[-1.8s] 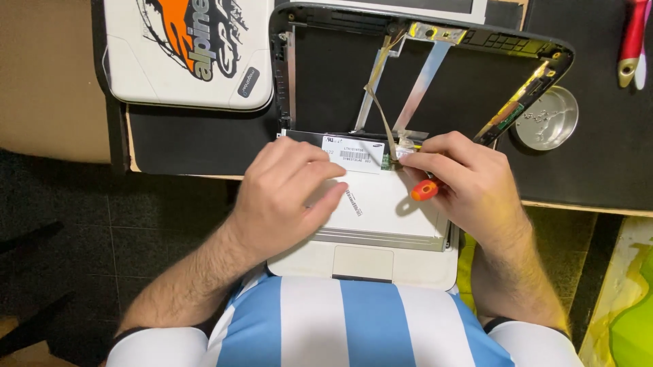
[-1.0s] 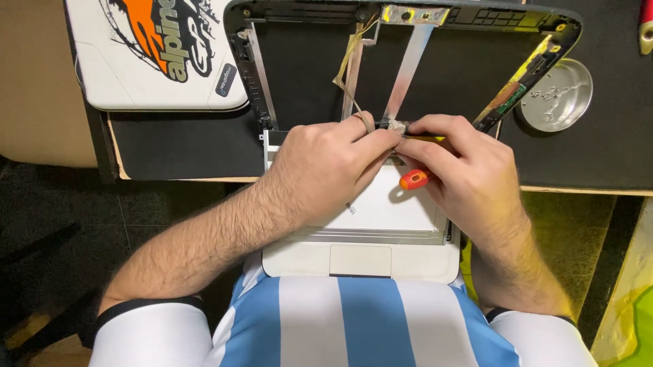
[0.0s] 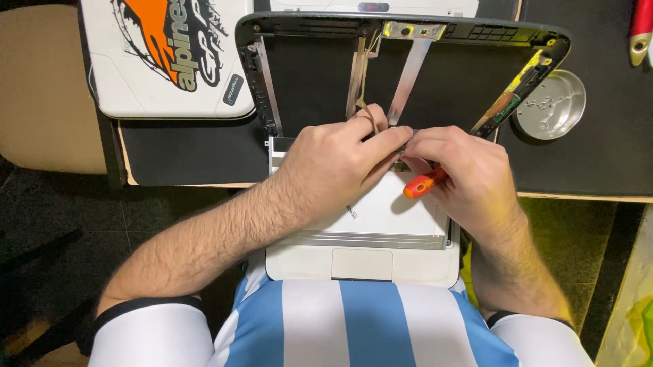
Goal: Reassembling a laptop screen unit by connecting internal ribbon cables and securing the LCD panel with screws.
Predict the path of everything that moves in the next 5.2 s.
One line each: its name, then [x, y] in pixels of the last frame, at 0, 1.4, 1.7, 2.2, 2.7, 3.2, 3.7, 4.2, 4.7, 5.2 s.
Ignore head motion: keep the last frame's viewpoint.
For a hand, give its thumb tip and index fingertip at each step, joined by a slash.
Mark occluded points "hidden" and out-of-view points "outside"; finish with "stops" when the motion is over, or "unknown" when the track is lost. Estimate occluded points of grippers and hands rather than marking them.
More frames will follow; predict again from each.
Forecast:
red and orange screwdriver: [425, 182] [434, 181] [474, 179] [465, 168] [463, 165] stops
left hand: [397, 148]/[404, 136] [402, 153]/[392, 143] [395, 155]/[397, 135] [393, 153]/[392, 139] [394, 155]/[388, 145] stops
right hand: [414, 147]/[409, 153] [409, 151]/[412, 156] [441, 159]/[452, 159] [457, 169]/[461, 154] [449, 158]/[477, 152] [446, 159]/[474, 152] [451, 156]/[476, 150] stops

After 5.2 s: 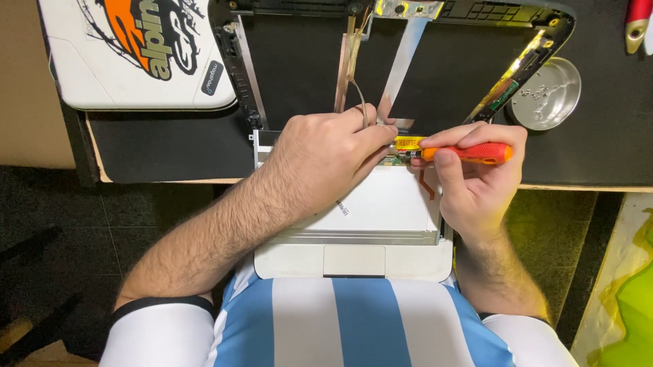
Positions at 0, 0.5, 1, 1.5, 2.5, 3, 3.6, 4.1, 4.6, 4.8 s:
red and orange screwdriver: [459, 154] [462, 152] [460, 154] [459, 154] [437, 168] [433, 175] [433, 169] [437, 167] [437, 167] [447, 167]
left hand: [392, 142]/[383, 140] [392, 146]/[388, 140] [391, 145]/[386, 141] [391, 149]/[384, 144] [363, 161]/[387, 137] [363, 163]/[385, 144] [366, 161]/[388, 141] [351, 156]/[379, 150] [356, 162]/[366, 161] [354, 161]/[358, 171]
right hand: [446, 146]/[468, 140] [450, 146]/[472, 140] [445, 147]/[472, 140] [445, 146]/[470, 141] [410, 164]/[447, 157] [409, 171]/[446, 166] [408, 165]/[444, 158] [411, 163]/[447, 154] [409, 164]/[446, 153] [425, 163]/[461, 152]

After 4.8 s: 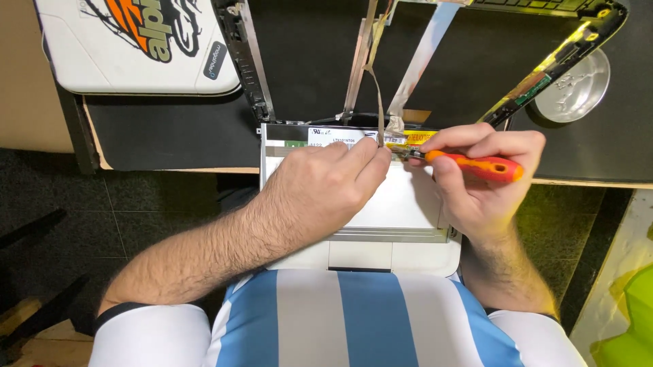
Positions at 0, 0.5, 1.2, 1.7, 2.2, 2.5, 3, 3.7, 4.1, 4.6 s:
red and orange screwdriver: [466, 164] [476, 160] [470, 161] [475, 160] [474, 159] [472, 159] [473, 157] [474, 155] [482, 165] [446, 180]
left hand: [364, 153]/[368, 165] [369, 151]/[372, 167] [393, 158]/[373, 166] [396, 166]/[371, 171] [395, 166]/[370, 171] [395, 167]/[372, 169] [369, 150]/[370, 178] [381, 180]/[376, 155] [379, 181]/[381, 163] [359, 173]/[386, 165]
right hand: [442, 160]/[483, 149] [451, 145]/[492, 145] [447, 146]/[486, 147] [453, 145]/[491, 145] [449, 145]/[489, 146] [447, 147]/[485, 146] [449, 147]/[487, 147] [448, 143]/[489, 144] [456, 155]/[496, 150] [418, 173]/[452, 178]

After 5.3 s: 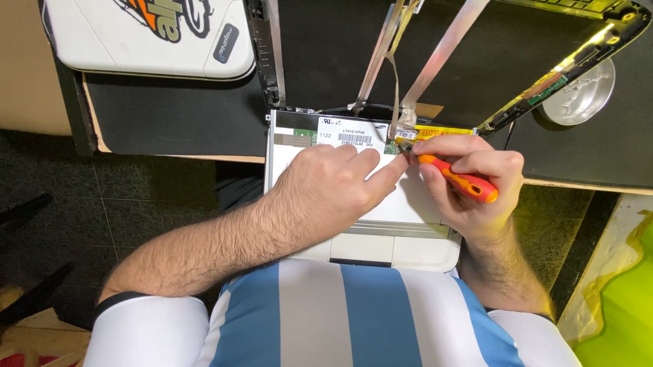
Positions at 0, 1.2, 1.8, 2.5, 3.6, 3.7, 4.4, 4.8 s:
red and orange screwdriver: [452, 175] [484, 161] [505, 172] [650, 126] [623, 129] stops
LCD panel: [369, 183] [369, 183] [369, 183] [369, 183] [378, 188] [383, 186] [392, 152] [406, 119]
left hand: [372, 165]/[396, 157] [387, 185]/[401, 144] [393, 183]/[410, 136] [323, 184]/[297, 181] [250, 141]/[256, 139] [249, 132]/[254, 130] [251, 102]/[264, 98] [260, 94]/[266, 93]
right hand: [423, 167]/[457, 180] [456, 144]/[497, 149] [483, 161]/[522, 159] [652, 120]/outside [478, 179]/[485, 178] [487, 197]/[493, 186] [438, 165]/[429, 150] [450, 142]/[452, 122]

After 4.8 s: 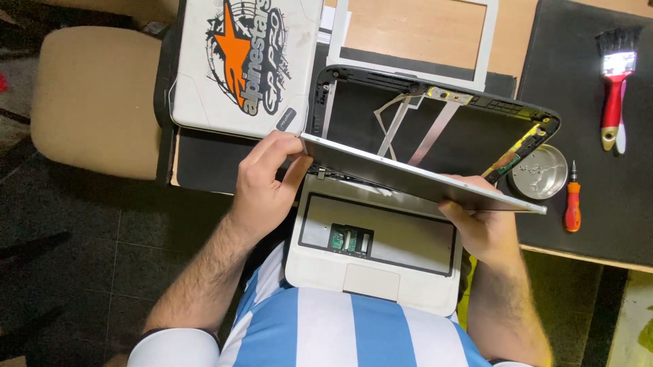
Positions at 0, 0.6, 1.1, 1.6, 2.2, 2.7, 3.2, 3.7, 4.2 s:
LCD panel: [408, 179] [425, 148] [423, 146] [426, 144] [426, 141] [420, 139] [417, 135] stops
left hand: [308, 153]/[313, 152] [304, 153]/[301, 107] [319, 170]/[312, 117] [319, 167]/[314, 118] [317, 163]/[314, 132] [316, 162]/[312, 132] [316, 160]/[313, 129] [314, 158]/[310, 129] [310, 158]/[312, 138]
right hand: [443, 205]/[444, 189] [468, 184]/[493, 150] [467, 181]/[495, 144] [468, 180]/[496, 146] [460, 173]/[511, 164] [474, 171]/[520, 154] [468, 165]/[525, 140] [481, 178]/[525, 140] [473, 190]/[503, 169]

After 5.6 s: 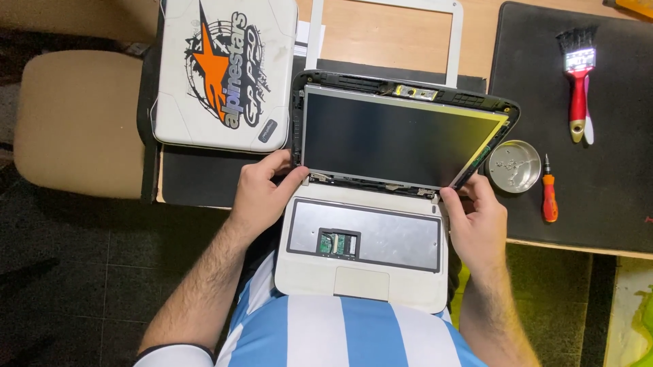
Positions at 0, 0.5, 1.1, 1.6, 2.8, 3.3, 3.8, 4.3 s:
LCD panel: [394, 140] [390, 123] [378, 183] [375, 186] [381, 180] stops
open white laptop chassis: [369, 201] [370, 198] [367, 247] stops
left hand: [301, 169]/[302, 158] [302, 160]/[305, 145] [296, 217]/[296, 198] [303, 218]/[293, 183] [329, 218]/[340, 175] [324, 214]/[343, 176] [340, 222]/[352, 172] [348, 227]/[357, 171]
right hand: [447, 187]/[454, 174] [449, 183]/[452, 163] [443, 239]/[443, 219] [436, 237]/[455, 196] [364, 229]/[373, 205] [361, 227]/[365, 205] [376, 232]/[379, 212] [367, 227]/[375, 206]

